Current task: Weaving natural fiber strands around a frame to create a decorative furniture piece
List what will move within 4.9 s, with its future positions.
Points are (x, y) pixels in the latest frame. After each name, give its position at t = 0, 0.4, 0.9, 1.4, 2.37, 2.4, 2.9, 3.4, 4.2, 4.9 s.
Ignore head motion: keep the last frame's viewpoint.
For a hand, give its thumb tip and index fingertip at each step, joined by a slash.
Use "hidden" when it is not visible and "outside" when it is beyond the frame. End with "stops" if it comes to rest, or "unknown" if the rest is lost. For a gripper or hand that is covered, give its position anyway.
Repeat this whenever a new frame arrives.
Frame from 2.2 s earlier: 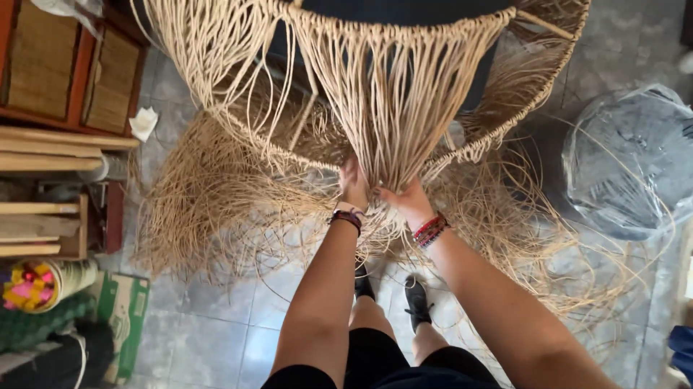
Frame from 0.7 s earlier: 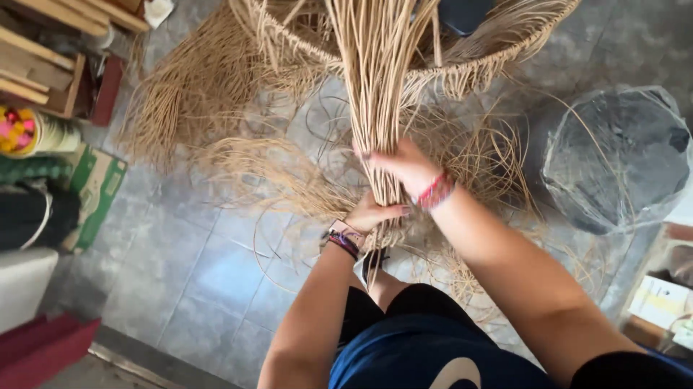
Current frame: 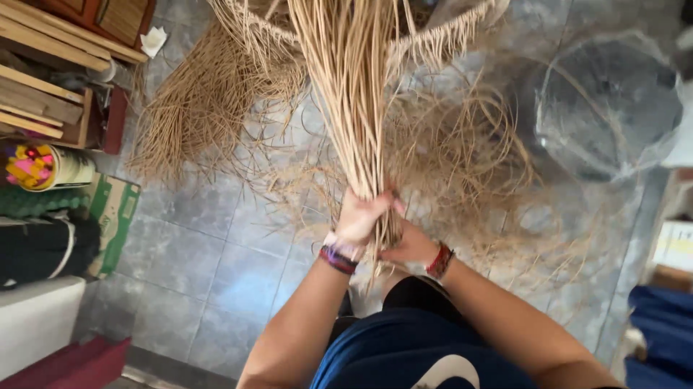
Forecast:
bundle of long tan fiber strands: (355, 124) (363, 198) (384, 225) (414, 247) (352, 265) (351, 267) (344, 256) (341, 307) (358, 304) (335, 361)
left hand: (396, 192)/(396, 180) (380, 294)/(342, 235) (407, 288)/(409, 267) (474, 305)/(471, 280) (389, 320)/(396, 285) (392, 324)/(398, 286) (372, 287)/(375, 278) (314, 358)/(382, 318) (393, 370)/(399, 363) outside
right hand: (376, 257)/(375, 229) (343, 274)/(350, 228) (393, 280)/(397, 260) (454, 327)/(447, 325) (354, 337)/(367, 319) (358, 338)/(375, 320) (386, 363)/(390, 358) (443, 385)/(431, 358) outside outside/(375, 374)

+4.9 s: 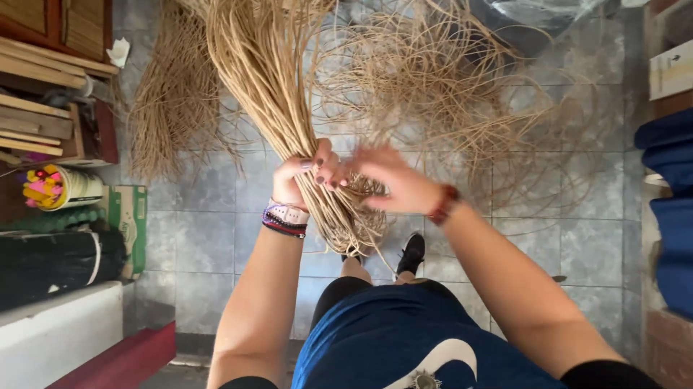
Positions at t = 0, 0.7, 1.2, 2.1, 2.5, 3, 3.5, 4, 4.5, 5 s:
bundle of long tan fiber strands: (287, 124) (216, 116) (171, 89) (240, 76) (211, 31) outside outside outside outside hidden
left hand: (309, 163)/(315, 164) (250, 150)/(258, 151) (199, 114)/(207, 115) (249, 174)/(210, 113) (220, 137)/(210, 111) (58, 70)/(45, 51) outside outside outside outside
right hand: (356, 205)/(347, 172) (339, 185)/(329, 174) (390, 196)/(386, 198) (246, 118)/(250, 120) (184, 63)/(184, 73) outside outside outside outside outside

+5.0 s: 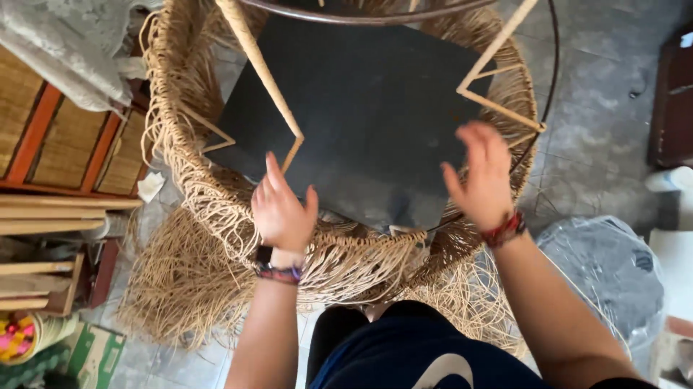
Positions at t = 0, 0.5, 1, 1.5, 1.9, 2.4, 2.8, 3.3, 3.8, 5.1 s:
round metal frame with woven fiber: (352, 124) (353, 112) (358, 108) (363, 101) (356, 104) (354, 106) (356, 101) (350, 101) (357, 116) (368, 95)
left hand: (309, 190)/(268, 157) (291, 161)/(282, 174) (260, 154)/(255, 162) (232, 98)/(225, 116) (212, 88)/(201, 108) (229, 80)/(226, 88) (239, 86)/(234, 92) (254, 137)/(249, 126) (264, 229)/(251, 214) (218, 159)/(226, 165)
right hand: (444, 162)/(458, 130) (460, 97)/(474, 101) (470, 106)/(482, 113) (468, 141)/(480, 154) (437, 152)/(447, 164) (425, 137)/(432, 146) (424, 148)/(430, 156) (431, 179)/(437, 165) (428, 186)/(438, 156) (244, 34)/(252, 64)

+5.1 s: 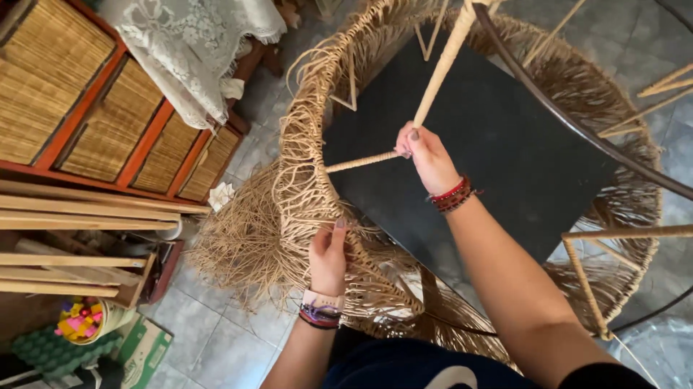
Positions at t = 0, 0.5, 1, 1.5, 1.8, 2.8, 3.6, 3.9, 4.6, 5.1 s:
round metal frame with woven fiber: (471, 162) (478, 154) (467, 151) (433, 151) (412, 169) (434, 189) stops
left hand: (342, 226)/(348, 232) (359, 203)/(349, 210) (345, 188)/(339, 192) (353, 199)/(342, 187) (336, 234)/(314, 202) outside/(394, 388) outside outside outside outside
right hand: (411, 126)/(408, 151) (443, 107)/(429, 136) (409, 99)/(401, 122) (390, 226)/(383, 213) (376, 254)/(379, 233) outside outside outside outside outside

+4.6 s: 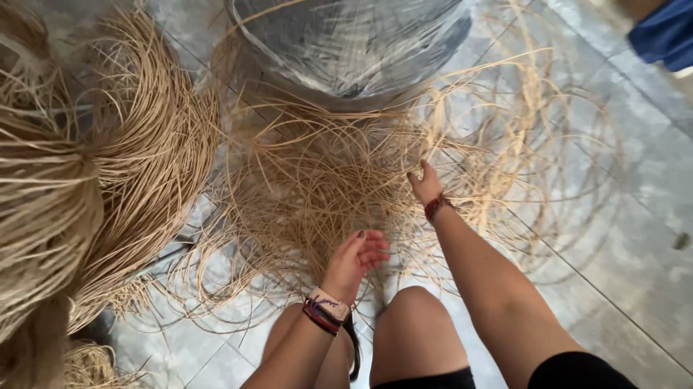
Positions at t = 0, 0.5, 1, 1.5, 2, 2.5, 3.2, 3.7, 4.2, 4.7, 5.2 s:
single tan fiber strand: (424, 160) (408, 299) outside outside outside hidden hidden hidden hidden outside hidden
left hand: (362, 234)/(379, 234) (400, 240)/(416, 258) outside outside outside unknown
right hand: (409, 172)/(422, 160) (406, 327)/(425, 354) outside/(594, 360) outside outside unknown

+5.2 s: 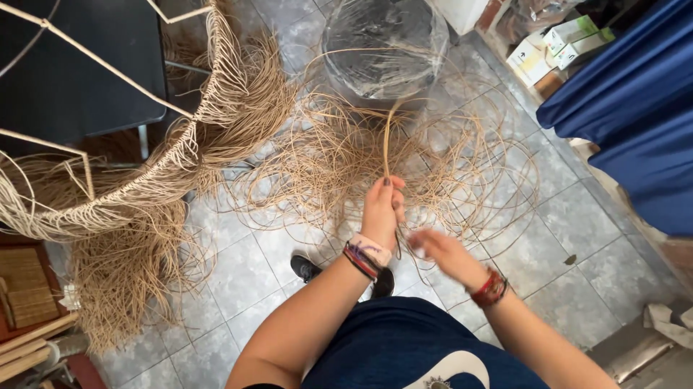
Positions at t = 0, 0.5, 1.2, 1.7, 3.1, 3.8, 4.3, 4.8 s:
single tan fiber strand: (388, 178) (430, 171) (412, 183) (392, 196) (179, 216) (101, 196) (61, 155) (35, 129)
left hand: (386, 178)/(401, 183) (398, 231)/(414, 218) (418, 204)/(434, 196) (342, 150)/(354, 147) (167, 259)/(112, 226) (96, 243)/(102, 236) (32, 198)/(44, 202) (15, 139)/(21, 139)
right hand: (421, 241)/(411, 239) (432, 174)/(407, 180) (416, 218)/(419, 233) (445, 225)/(432, 230) (194, 209)/(208, 210) (101, 161)/(120, 164) (83, 116)/(98, 121) (54, 113)/(63, 121)

